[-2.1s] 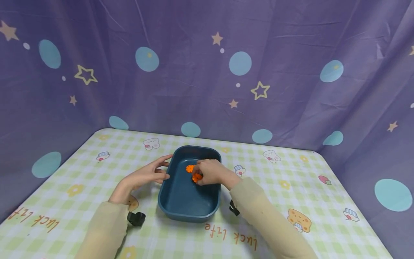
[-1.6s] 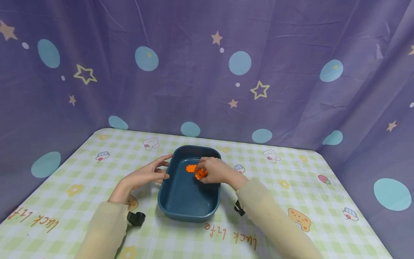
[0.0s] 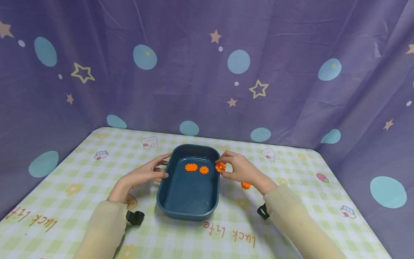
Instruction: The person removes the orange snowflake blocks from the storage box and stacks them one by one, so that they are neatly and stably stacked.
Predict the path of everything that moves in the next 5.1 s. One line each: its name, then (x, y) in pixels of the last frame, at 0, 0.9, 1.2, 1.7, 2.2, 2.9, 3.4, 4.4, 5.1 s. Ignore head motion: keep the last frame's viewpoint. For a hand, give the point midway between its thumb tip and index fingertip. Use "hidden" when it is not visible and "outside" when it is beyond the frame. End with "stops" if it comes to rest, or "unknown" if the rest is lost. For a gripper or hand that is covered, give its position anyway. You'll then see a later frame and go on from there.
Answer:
orange snowflake block: (221, 167) (239, 174) (244, 176) (246, 180) (246, 180) (247, 180) (246, 181) stops
right hand: (211, 168) (230, 175) (234, 177) (236, 182) (236, 183) (236, 183) (236, 183) (228, 171) (209, 164)

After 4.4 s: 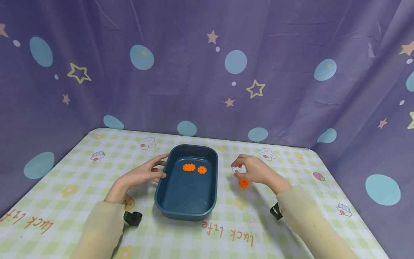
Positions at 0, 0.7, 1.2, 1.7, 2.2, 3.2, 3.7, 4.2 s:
orange snowflake block: (202, 170) (202, 170) (202, 170) (202, 170) (202, 170) (201, 174) (201, 175) (206, 181)
right hand: (226, 171) (207, 164) (198, 166) (191, 169) (192, 171) (193, 177) stops

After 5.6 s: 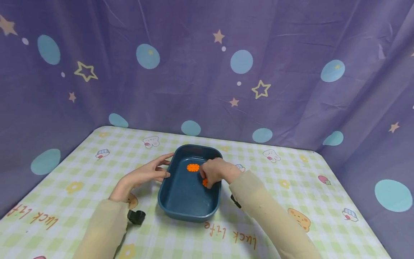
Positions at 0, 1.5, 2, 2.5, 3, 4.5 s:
orange snowflake block: (206, 183) (223, 169) (233, 171) (242, 175) (247, 177) (248, 183)
right hand: (200, 183) (214, 170) (225, 172) (234, 175) (239, 178) (239, 184)

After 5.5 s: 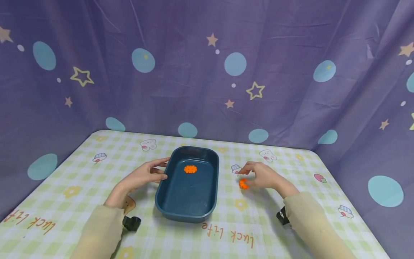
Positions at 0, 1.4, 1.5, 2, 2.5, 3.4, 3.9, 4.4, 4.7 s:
orange snowflake block: (192, 169) (192, 169) (192, 169) (192, 169) (191, 169) (190, 171) (194, 169) (199, 169) (201, 169)
right hand: (234, 179) (193, 166) (191, 167) (182, 169) (179, 172) (179, 174) (183, 171) (189, 171) (192, 170)

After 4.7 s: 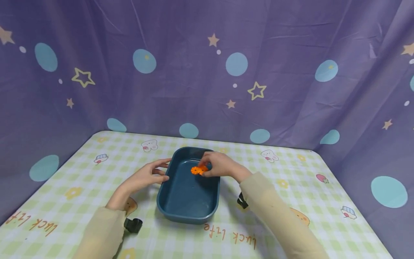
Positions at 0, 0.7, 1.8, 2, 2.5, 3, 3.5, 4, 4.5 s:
orange snowflake block: (203, 170) (214, 168) (236, 172) (239, 174) (245, 178) (247, 182) stops
right hand: (194, 171) (204, 169) (227, 174) (230, 175) (236, 180) (238, 184) (237, 184) (237, 183) (235, 175)

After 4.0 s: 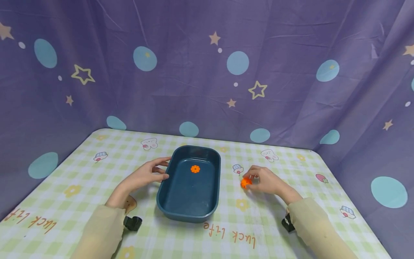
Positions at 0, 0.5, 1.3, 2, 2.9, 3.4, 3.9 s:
right hand: (237, 182) (235, 175) (202, 166) (188, 170) (189, 175) stops

